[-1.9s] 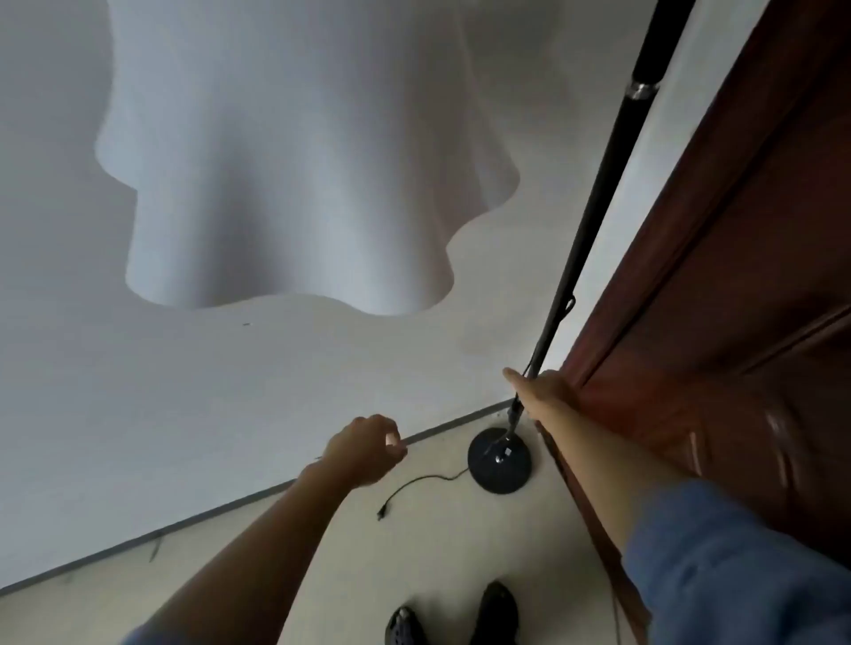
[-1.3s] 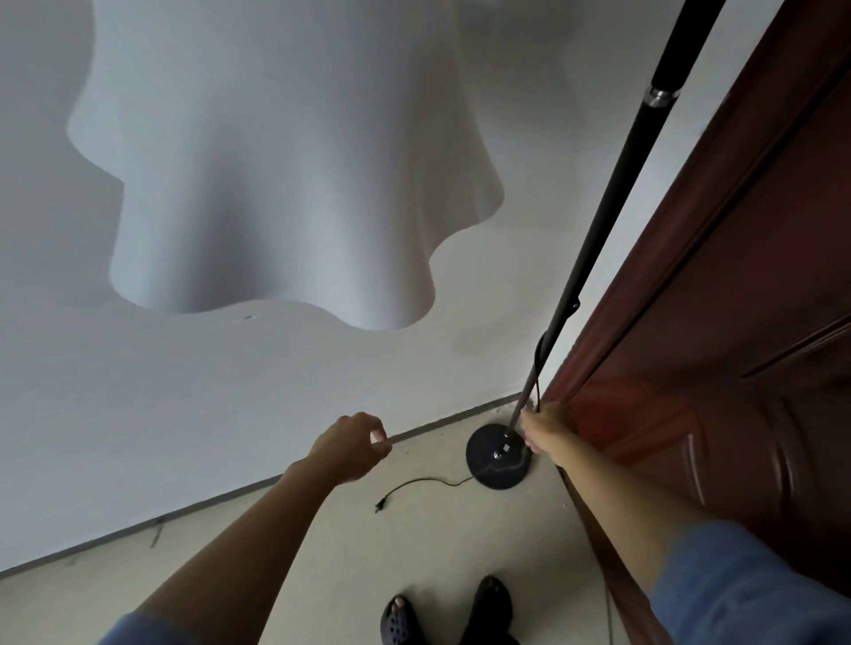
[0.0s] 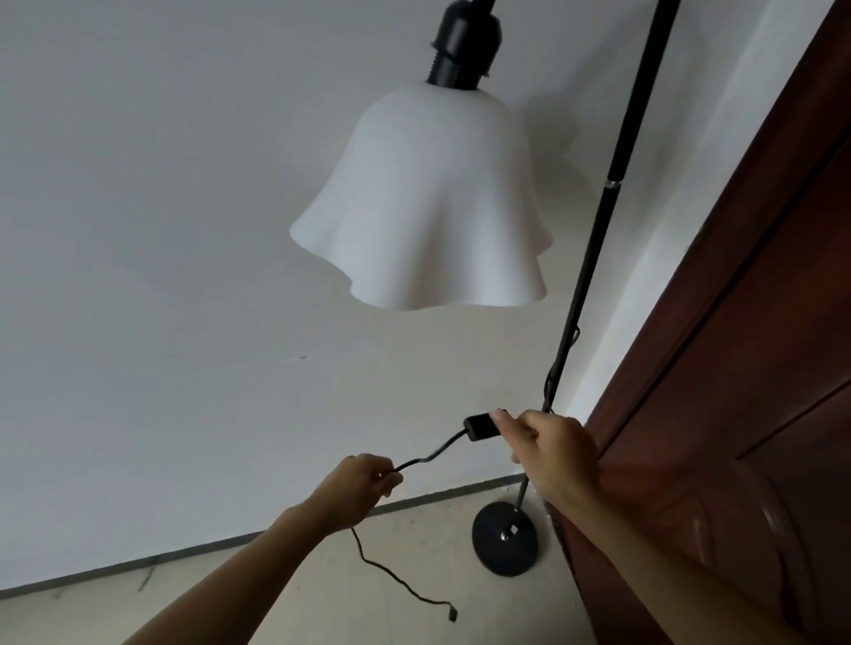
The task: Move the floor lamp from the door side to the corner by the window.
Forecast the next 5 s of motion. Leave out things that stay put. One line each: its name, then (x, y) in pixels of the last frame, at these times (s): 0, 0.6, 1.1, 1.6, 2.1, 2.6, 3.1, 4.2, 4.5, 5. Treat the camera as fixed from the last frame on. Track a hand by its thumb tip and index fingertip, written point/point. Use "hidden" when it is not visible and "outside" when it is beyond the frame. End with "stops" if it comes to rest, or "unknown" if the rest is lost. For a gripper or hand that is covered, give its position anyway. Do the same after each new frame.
black floor lamp with white wavy shade: (600, 229) (600, 229) (600, 229) (600, 229) (600, 229) (570, 237) (505, 260) outside outside hidden
black power cord with plug: (435, 455) (397, 454) (412, 418) (384, 417) (367, 501) (450, 437) (450, 542) outside outside outside
left hand: (398, 473)/(387, 497) (372, 454)/(360, 480) (337, 455)/(336, 482) (326, 425)/(329, 482) (326, 447)/(288, 464) (386, 444)/(369, 468) (357, 525)/(351, 557) outside outside unknown
right hand: (496, 416)/(521, 452) (419, 458)/(418, 495) (523, 399)/(524, 433) (495, 379)/(516, 402) (521, 460)/(529, 478) (521, 302)/(530, 320) (447, 311)/(484, 324) outside outside unknown

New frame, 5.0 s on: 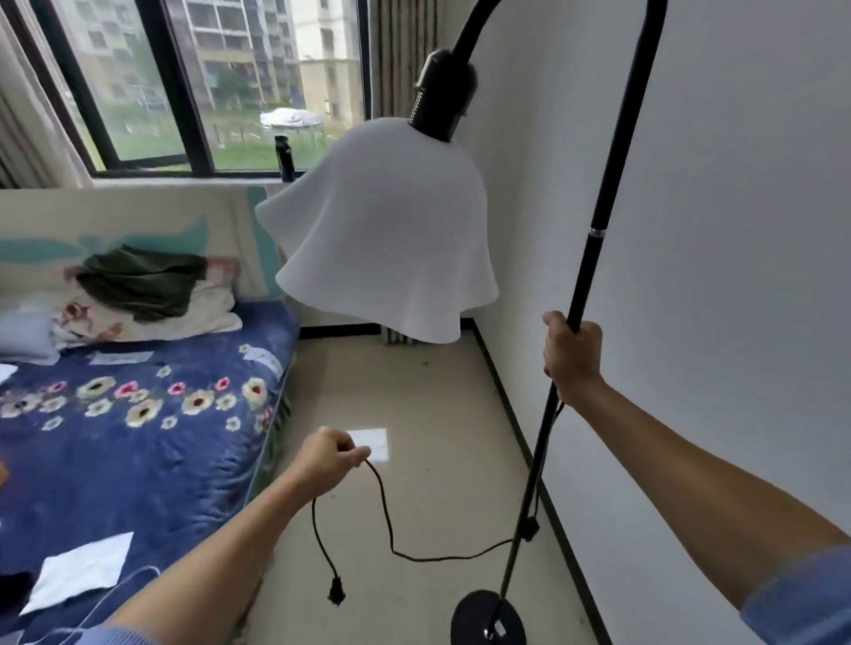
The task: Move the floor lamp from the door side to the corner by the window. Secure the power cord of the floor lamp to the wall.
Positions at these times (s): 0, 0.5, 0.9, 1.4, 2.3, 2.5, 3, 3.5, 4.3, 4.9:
black floor lamp with white wavy shade: (588, 270) (513, 188) (479, 162) (448, 148) (438, 149) (437, 150) (430, 156) stops
black power cord with plug: (419, 560) (396, 344) (407, 288) (390, 241) (411, 214) (411, 214) (410, 224) (444, 236) (470, 296) (479, 329)
left hand: (369, 451)/(357, 470) (371, 308)/(360, 315) (381, 251)/(372, 254) (375, 223)/(369, 224) (394, 204)/(390, 205) (397, 206)/(394, 207) (399, 220)/(395, 215) (441, 231)/(436, 230) (465, 297)/(463, 295) (474, 344)/(476, 345)
right hand: (545, 320)/(567, 342) (492, 222)/(502, 233) (466, 184)/(474, 195) (439, 165)/(441, 170) (430, 158)/(435, 160) (429, 157)/(432, 158) (445, 195)/(447, 199) (484, 244)/(483, 247) (473, 320)/(472, 323) (480, 373)/(479, 377)

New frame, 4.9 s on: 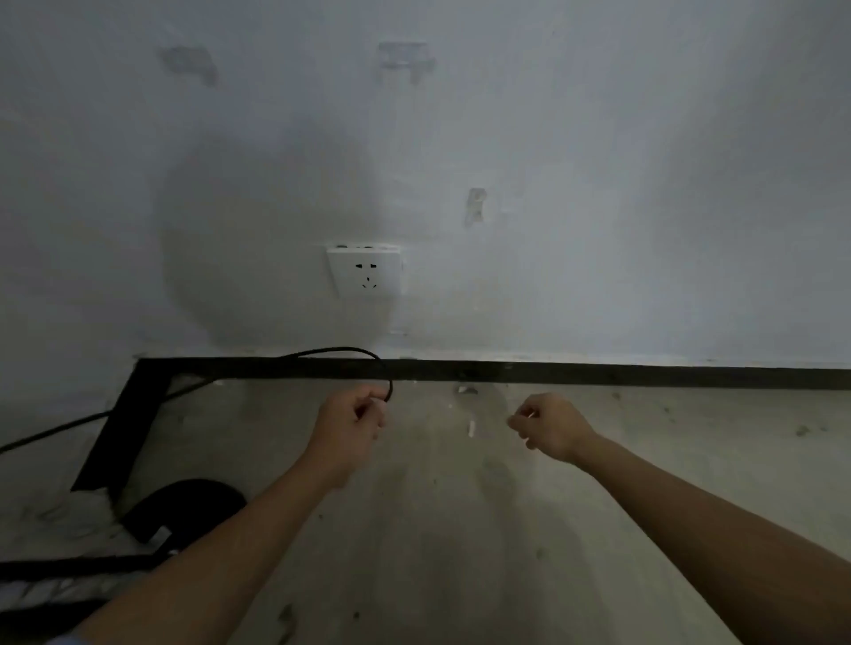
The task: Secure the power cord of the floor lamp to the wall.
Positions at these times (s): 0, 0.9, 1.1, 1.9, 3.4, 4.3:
black power cord with plug: (312, 351) (232, 341) (233, 348) (147, 375) (99, 312) (106, 144)
left hand: (377, 402)/(389, 395) (421, 373)/(427, 365) (425, 370)/(431, 364) (337, 253)/(344, 279) (147, 83)/(154, 90) (342, 166)/(356, 142)
right hand: (507, 420)/(515, 428) (429, 322)/(428, 323) (426, 328)/(421, 325) (455, 243)/(434, 257) (262, 129)/(265, 134) (464, 203)/(450, 217)

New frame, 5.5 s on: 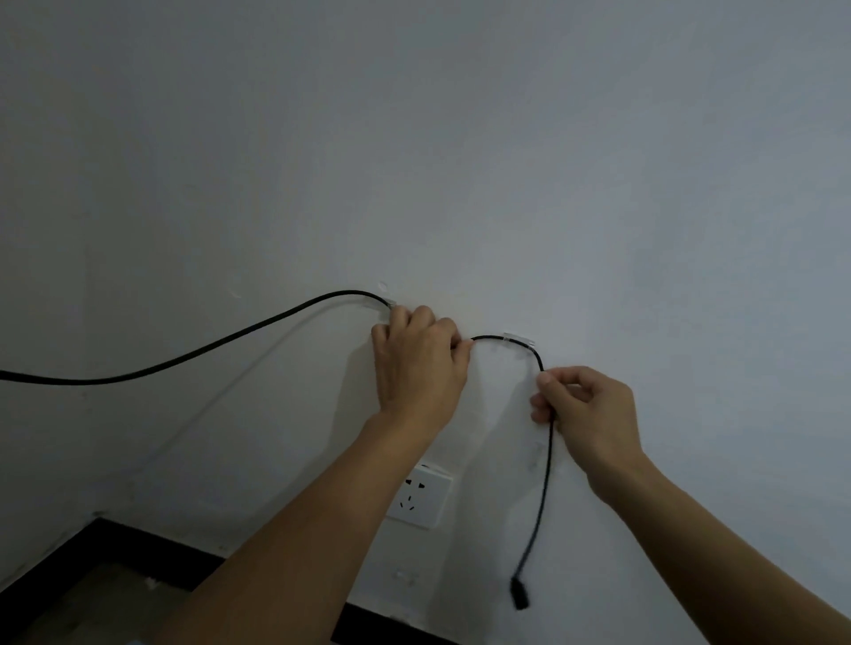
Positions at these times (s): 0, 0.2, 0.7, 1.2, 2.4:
black power cord with plug: (306, 305) (308, 307) (340, 324) (347, 321) (341, 320)
left hand: (467, 334)/(455, 343) (438, 357)/(444, 337) (509, 568)/(526, 593) (525, 606)/outside (422, 522)/(422, 529)
right hand: (543, 376)/(540, 383) (539, 399)/(531, 408) (557, 466)/(545, 475) (532, 462)/(527, 480) (512, 499)/(514, 501)

